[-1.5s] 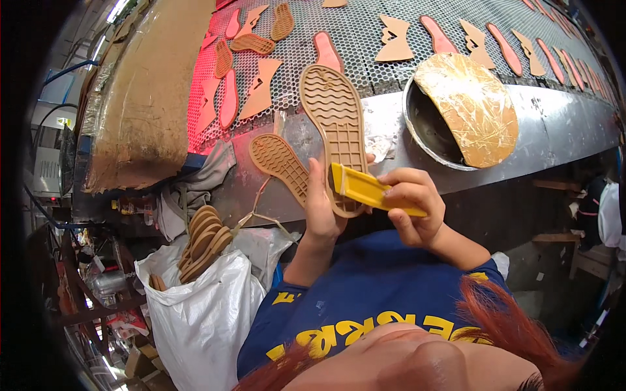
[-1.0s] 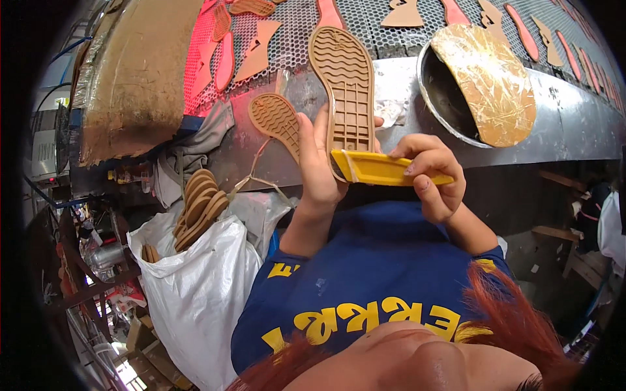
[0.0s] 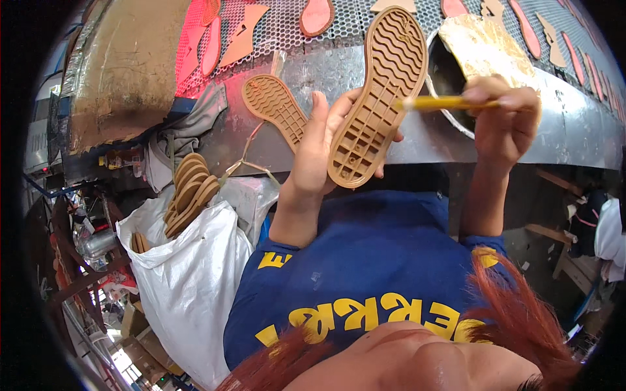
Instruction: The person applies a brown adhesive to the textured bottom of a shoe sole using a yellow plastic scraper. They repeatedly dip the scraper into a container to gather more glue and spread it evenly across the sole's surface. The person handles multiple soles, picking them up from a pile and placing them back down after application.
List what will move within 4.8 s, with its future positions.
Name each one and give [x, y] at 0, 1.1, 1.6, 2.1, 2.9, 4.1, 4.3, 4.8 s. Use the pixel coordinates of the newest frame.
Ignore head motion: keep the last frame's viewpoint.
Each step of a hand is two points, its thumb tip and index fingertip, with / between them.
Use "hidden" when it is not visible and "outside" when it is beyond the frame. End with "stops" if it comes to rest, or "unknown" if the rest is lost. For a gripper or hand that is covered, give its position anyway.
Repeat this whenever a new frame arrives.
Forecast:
yellow plastic glue scraper: [448, 103] [466, 78] [405, 73] [343, 113] [372, 67] [282, 184] [291, 191] [307, 184]
tan rubber shoe sole: [379, 98] [266, 120] [300, 132] [289, 136] [279, 151] [308, 137] [326, 135] [347, 138]
left hand: [312, 92]/[379, 86] [313, 114]/[246, 88] [355, 133]/[289, 87] [313, 145]/[257, 100] [342, 137]/[252, 112] [350, 122]/[303, 78] [372, 151]/[331, 80] [350, 157]/[367, 93]
right hand: [506, 111]/[498, 103] [494, 91]/[480, 86] [434, 142]/[428, 101] [379, 202]/[373, 147] [397, 144]/[393, 99] [338, 276]/[321, 216] [362, 293]/[333, 232] [381, 279]/[355, 224]

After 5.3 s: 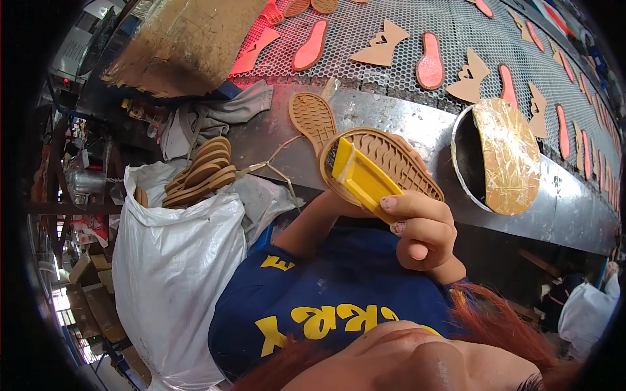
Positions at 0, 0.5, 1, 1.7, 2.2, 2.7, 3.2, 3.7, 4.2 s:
yellow plastic glue scraper: [368, 180] [361, 195] [417, 159] [445, 146] [428, 131] [370, 238] [500, 166] [521, 185] [491, 170]
tan rubber shoe sole: [383, 166] [379, 172] [365, 162] [337, 204] [296, 188] [301, 174] [371, 124] [342, 1] [342, 1]
left hand: [388, 187]/[409, 143] [378, 152]/[408, 150] [391, 184]/[399, 138] [345, 123]/[407, 142] [359, 125]/[404, 145] [355, 116]/[402, 118] [381, 69]/[396, 58] [390, 121]/[369, 91] [331, 155]/[294, 122]
right hand: [408, 260]/[400, 223] [390, 269]/[388, 233] [416, 202]/[435, 200] [428, 139]/[434, 134] [417, 137]/[413, 130] [368, 215]/[363, 207] [495, 164]/[496, 158] [516, 179]/[521, 171] [490, 168]/[492, 158]

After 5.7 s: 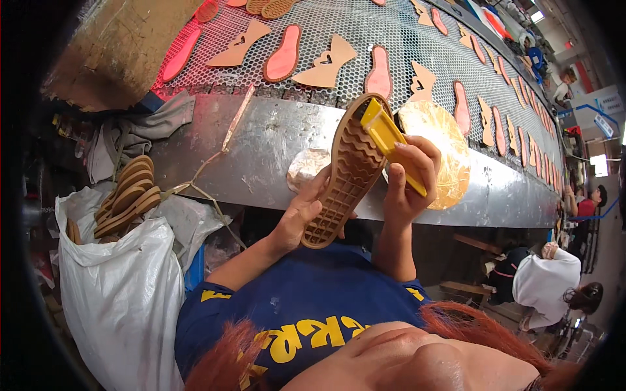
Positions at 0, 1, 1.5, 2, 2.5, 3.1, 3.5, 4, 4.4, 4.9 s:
yellow plastic glue scraper: [392, 145] [347, 193] [346, 215] [358, 212] [371, 202] [402, 175] [415, 164] [379, 173] [336, 177] [291, 223]
tan rubber shoe sole: [349, 174] [332, 149] [328, 139] [344, 154] [348, 180] [281, 153] [263, 156] [283, 198] [290, 202] [297, 198]
left hand: [321, 201]/[337, 163] [291, 152]/[317, 131] [277, 134]/[326, 119] [285, 129]/[344, 138] [300, 137]/[366, 170] [304, 177]/[296, 116] [296, 180]/[271, 113] [344, 187]/[336, 141] [327, 168]/[298, 133] [343, 174]/[296, 148]
right hand: [385, 162]/[399, 146] [339, 213]/[350, 193] [343, 241]/[351, 214] [378, 227]/[369, 213] [399, 205]/[391, 203] [410, 165]/[408, 159] [432, 168]/[427, 163] [401, 221]/[402, 186] [355, 231]/[363, 192] [323, 298]/[327, 239]

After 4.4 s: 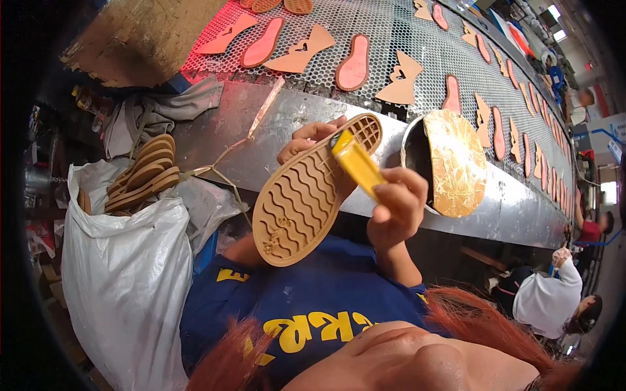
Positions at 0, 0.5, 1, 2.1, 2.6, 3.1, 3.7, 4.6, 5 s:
yellow plastic glue scraper: [360, 167] [315, 205] [324, 224] [344, 236] [381, 212] [399, 129] [336, 224] [333, 238] [432, 207]
tan rubber shoe sole: [311, 191] [331, 183] [349, 180] [352, 177] [337, 169] [320, 162] [330, 161] [343, 154] outside
left hand: [351, 160]/[324, 126] [364, 168]/[323, 138] [370, 188]/[350, 151] [358, 204]/[367, 175] [347, 202]/[369, 163] [305, 146]/[372, 163] [322, 135]/[375, 156] [319, 135]/[367, 145] outside
right hand: [376, 219]/[384, 184] [340, 282]/[348, 224] [348, 299]/[357, 243] [359, 298]/[377, 273] [390, 258]/[416, 241] [402, 166]/[407, 158] [370, 222]/[370, 219] [366, 251]/[365, 250] [447, 221]/[458, 213]

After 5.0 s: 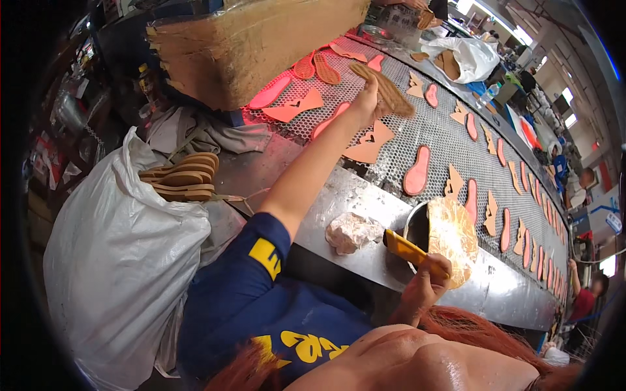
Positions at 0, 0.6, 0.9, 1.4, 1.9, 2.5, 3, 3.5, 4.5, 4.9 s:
yellow plastic glue scraper: [413, 253] [435, 236] [429, 237] [433, 249] [438, 254] [444, 253] [427, 240] [429, 252] [443, 226] [448, 218]
tan rubber shoe sole: [383, 90] [360, 81] stops
stack of tan shoe soles: [182, 177] [182, 177] [182, 177] [202, 185] [322, 179] [337, 174] [360, 181] stops
tan rubber shoe sole: hidden hidden hidden hidden [328, 178] [333, 182] [310, 186] [349, 202] [404, 225] [409, 234]
left hand: [379, 87]/[389, 97] [220, 192]/[197, 154] [213, 188]/[208, 145] [223, 182]/[226, 160] [297, 229]/[310, 204] [311, 215]/[309, 199] [281, 189]/[275, 167] [341, 230]/[324, 159] [380, 221]/[402, 227] [385, 233]/[405, 233]
right hand: [424, 264]/[433, 258] [445, 253]/[445, 250] [442, 259]/[444, 255] [444, 266]/[450, 260] [447, 268]/[453, 264] [446, 259]/[451, 252] [428, 251]/[430, 245] [433, 252]/[436, 248] [444, 255]/[451, 244] [440, 246]/[447, 238]

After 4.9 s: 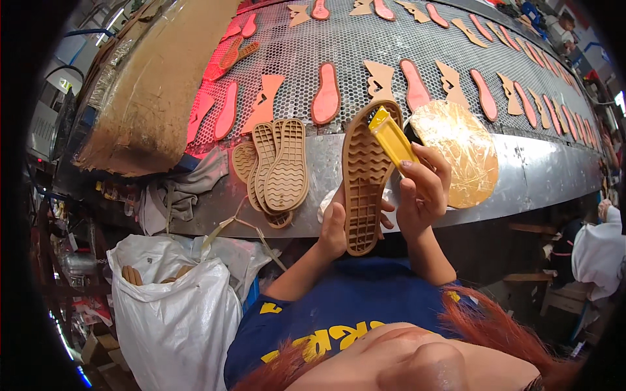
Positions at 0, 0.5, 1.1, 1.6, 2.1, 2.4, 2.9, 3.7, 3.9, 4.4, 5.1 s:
yellow plastic glue scraper: [393, 140] [370, 175] [361, 219] [368, 225] [376, 220] [380, 222] [418, 157] [405, 177] [389, 175] [346, 189] [298, 232]
tan rubber shoe sole: [367, 178] [358, 174] [340, 166] [344, 173] [361, 187] [372, 199] [322, 161] [299, 206] [302, 209] [296, 216] [301, 211]
left hand: [333, 201]/[368, 175] [319, 192]/[359, 171] [302, 164]/[349, 157] [299, 165]/[350, 161] [308, 167]/[360, 169] [323, 171]/[374, 175] [315, 173]/[321, 149] [342, 206]/[300, 172] [347, 213]/[304, 176] [321, 209]/[308, 174] [337, 195]/[305, 163]
right hand: [401, 179]/[407, 162] [394, 193]/[392, 187] [378, 233]/[379, 226] [393, 228]/[390, 228] [396, 206]/[396, 200] [401, 207]/[400, 202] [428, 162]/[424, 155] [423, 199]/[424, 181] [400, 198]/[405, 180] [351, 235]/[365, 206] [312, 280]/[321, 245]

